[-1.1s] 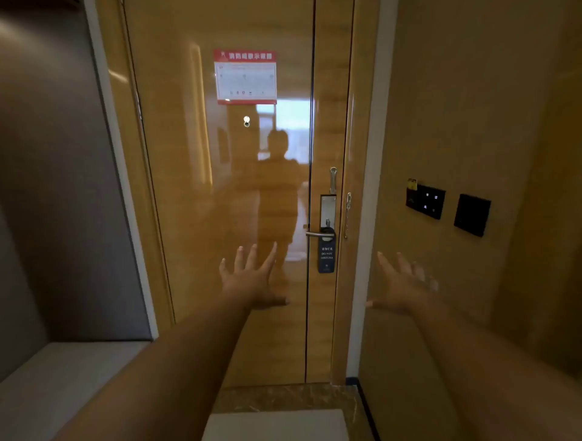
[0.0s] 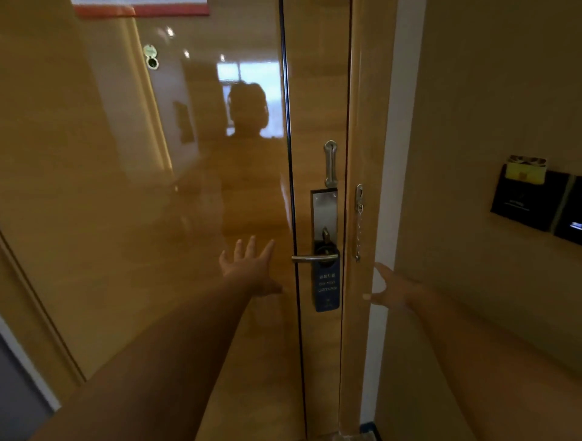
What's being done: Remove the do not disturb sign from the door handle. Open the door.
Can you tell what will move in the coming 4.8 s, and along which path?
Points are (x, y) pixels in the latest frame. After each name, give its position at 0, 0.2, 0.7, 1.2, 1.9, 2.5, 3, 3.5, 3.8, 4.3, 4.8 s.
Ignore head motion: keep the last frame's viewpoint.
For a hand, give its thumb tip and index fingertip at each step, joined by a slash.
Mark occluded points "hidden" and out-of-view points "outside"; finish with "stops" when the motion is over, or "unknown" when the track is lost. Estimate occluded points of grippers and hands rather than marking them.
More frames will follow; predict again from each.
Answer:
black do not disturb sign: (326, 280) (326, 280) (326, 280) (339, 284) (281, 282) (359, 289) (346, 280) (376, 294) (402, 322) outside outside
wooden door with lever handle: (195, 218) (195, 218) (195, 218) (195, 218) (195, 218) (195, 218) (258, 233) (248, 237) (241, 242) (193, 327) (112, 401)
left hand: (288, 288)/(272, 236) (297, 271)/(280, 231) (292, 280)/(284, 253) (290, 279)/(290, 274) (263, 264)/(267, 267) (339, 249)/(329, 267) (330, 250)/(334, 270) (338, 280)/(335, 306) (350, 311)/(326, 331) outside outside
right hand: (359, 296)/(370, 259) (351, 270)/(345, 264) (333, 265)/(334, 253) (339, 258)/(343, 257) (286, 243)/(291, 243) (369, 248)/(373, 250) (362, 245)/(358, 246) (364, 255)/(361, 260) (381, 273)/(375, 276) (405, 417)/(399, 424) outside

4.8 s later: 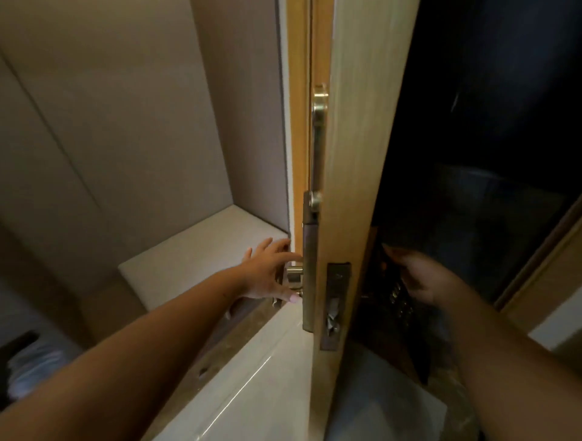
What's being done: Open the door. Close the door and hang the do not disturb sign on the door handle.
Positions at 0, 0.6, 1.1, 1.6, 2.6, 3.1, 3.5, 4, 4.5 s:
black do not disturb sign: (403, 309) (320, 280) (260, 309) (250, 324) hidden hidden hidden hidden hidden
wooden door with lever handle: (346, 200) (240, 197) (214, 197) (232, 197) (375, 205) (413, 167) (434, 150) (457, 149) (483, 149)
left hand: (303, 299)/(307, 255) (171, 278)/(177, 281) (129, 291)/(139, 280) (149, 294)/(154, 286) (325, 294)/(324, 294) (443, 283)/(446, 272) (496, 271)/(480, 251) (517, 243)/(512, 243) (555, 228)/(544, 234)
right hand: (382, 250)/(371, 255) (285, 240)/(291, 251) (229, 274)/(232, 282) (240, 294)/(237, 294) (450, 235)/(431, 235) outside/(555, 224) outside (565, 215)/outside (569, 198)/outside

